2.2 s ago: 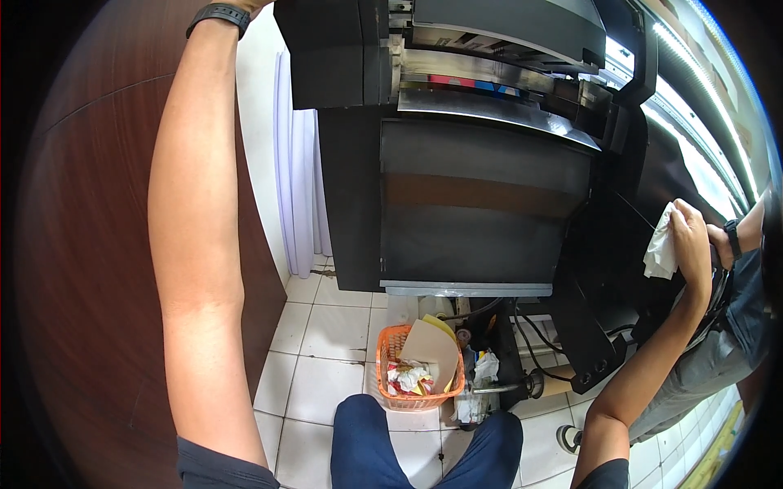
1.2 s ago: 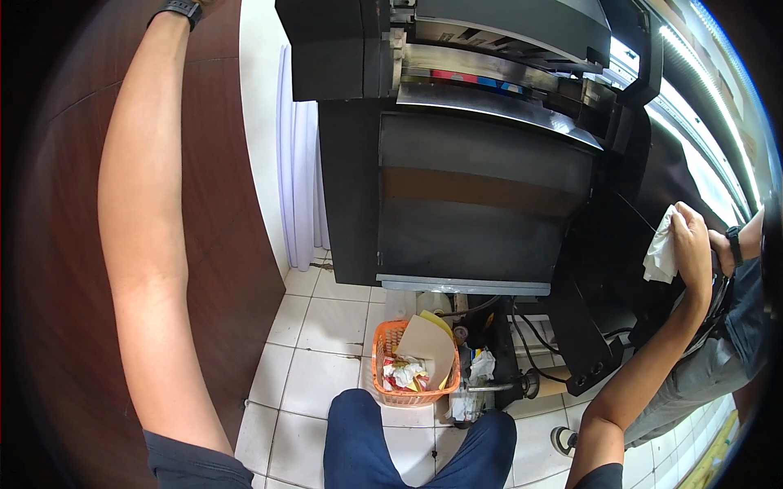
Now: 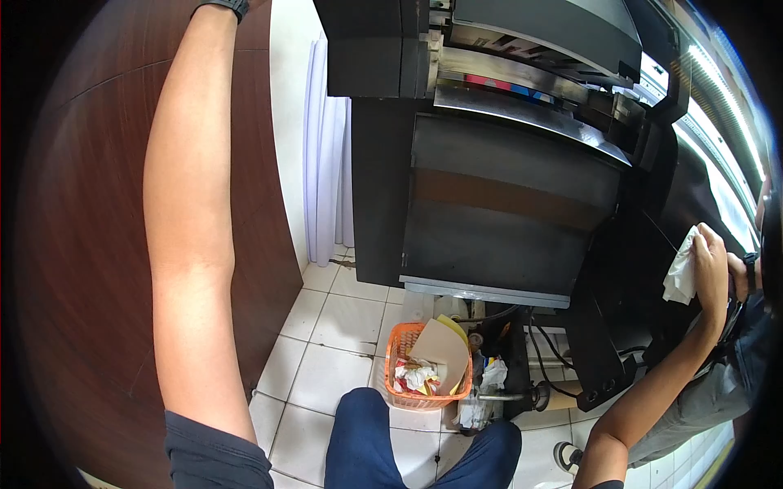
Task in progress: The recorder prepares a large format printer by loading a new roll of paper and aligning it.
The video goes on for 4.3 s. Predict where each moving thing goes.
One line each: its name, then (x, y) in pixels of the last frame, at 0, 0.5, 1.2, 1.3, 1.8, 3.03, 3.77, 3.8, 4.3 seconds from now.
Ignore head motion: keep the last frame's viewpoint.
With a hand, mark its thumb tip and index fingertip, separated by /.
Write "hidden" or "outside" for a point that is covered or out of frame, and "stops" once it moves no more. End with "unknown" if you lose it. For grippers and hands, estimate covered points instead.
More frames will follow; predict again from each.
right hand: (700, 232)/(698, 245) (693, 235)/(691, 230) (700, 232)/(698, 244) (699, 232)/(697, 244) (695, 234)/(691, 241) (692, 235)/(687, 234) (695, 233)/(691, 230) (694, 233)/(692, 229) (693, 233)/(689, 237)

